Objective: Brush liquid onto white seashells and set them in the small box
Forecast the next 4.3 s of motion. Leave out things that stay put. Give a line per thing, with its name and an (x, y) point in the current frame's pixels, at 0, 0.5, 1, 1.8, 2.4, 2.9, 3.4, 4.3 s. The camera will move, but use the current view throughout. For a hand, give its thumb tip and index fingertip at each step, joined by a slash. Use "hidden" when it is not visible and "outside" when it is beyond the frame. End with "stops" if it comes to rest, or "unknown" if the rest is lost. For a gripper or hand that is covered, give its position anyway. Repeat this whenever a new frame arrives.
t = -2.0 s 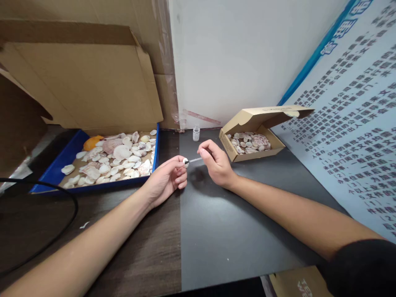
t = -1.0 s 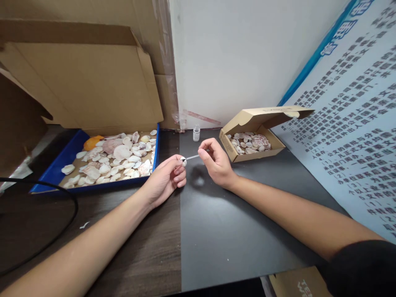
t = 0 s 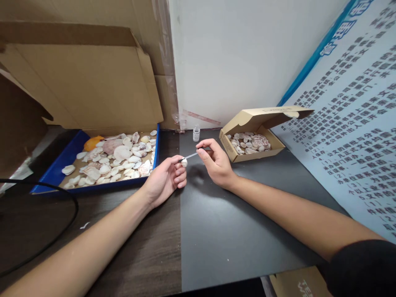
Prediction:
right hand: (198, 150)/(197, 150) (198, 151)/(197, 152) (198, 149)/(197, 151) (200, 151)/(200, 155) (198, 155)/(202, 152) (197, 157)/(201, 153) stops

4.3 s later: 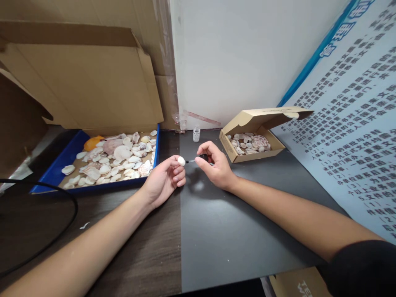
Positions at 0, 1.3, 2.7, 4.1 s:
left hand: (182, 164)/(178, 164) (185, 166)/(180, 164) (191, 166)/(183, 164) (190, 166)/(184, 165)

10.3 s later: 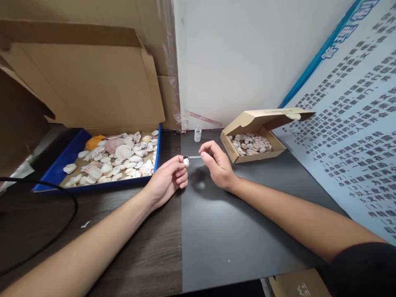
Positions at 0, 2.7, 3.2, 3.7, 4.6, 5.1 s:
small white seashell: (186, 162) (197, 181) (196, 181) (195, 175) stops
applicator brush with black cap: (196, 157) (187, 163) stops
left hand: (188, 165)/(183, 165) (198, 183)/(196, 185) (198, 184)/(195, 184) (195, 180)/(194, 178) stops

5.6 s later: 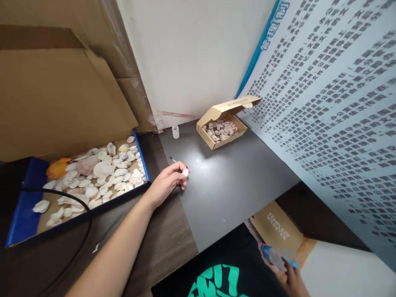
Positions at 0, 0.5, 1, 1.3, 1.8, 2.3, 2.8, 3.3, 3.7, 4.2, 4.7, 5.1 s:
small white seashell: (186, 172) (184, 173) (177, 164) (175, 161) (176, 162) (177, 163) (176, 163) (175, 162) (174, 161) (176, 159) (172, 157) (172, 158)
applicator brush with black cap: (175, 162) (175, 162) (182, 150) (186, 157) (190, 153) (189, 153) (187, 158) (189, 156) (189, 159) (187, 160) (188, 162) (190, 158)
left hand: (188, 175)/(184, 175) (186, 176)/(184, 175) (181, 164)/(179, 167) (179, 163)/(176, 165) (180, 164)/(177, 166) (182, 164)/(177, 168) (179, 165)/(177, 165) (178, 165)/(176, 165) (178, 164)/(174, 164) (179, 162)/(175, 162) (176, 160)/(171, 160) (176, 161)/(172, 161)
right hand: (271, 249)/(275, 247) (200, 179)/(195, 168) (190, 158)/(185, 152) (196, 159)/(188, 155) (198, 156)/(191, 152) (196, 157)/(190, 153) (195, 160)/(190, 155) (195, 161)/(189, 156) (195, 162)/(190, 158) (192, 165)/(191, 162) stops

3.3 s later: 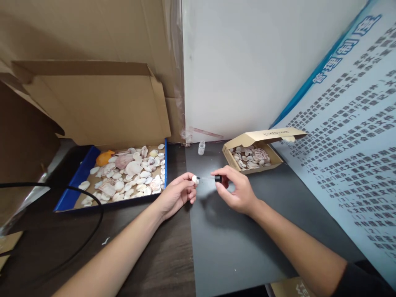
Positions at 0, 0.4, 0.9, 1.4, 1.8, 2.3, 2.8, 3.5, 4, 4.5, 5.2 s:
right hand: (216, 184)/(210, 178) (215, 185)/(212, 179) (212, 187)/(211, 184) (213, 192)/(212, 188) (213, 189)/(212, 185) (213, 187)/(212, 184) (213, 185)/(212, 183) (217, 185)/(215, 182) (217, 188)/(212, 185) stops

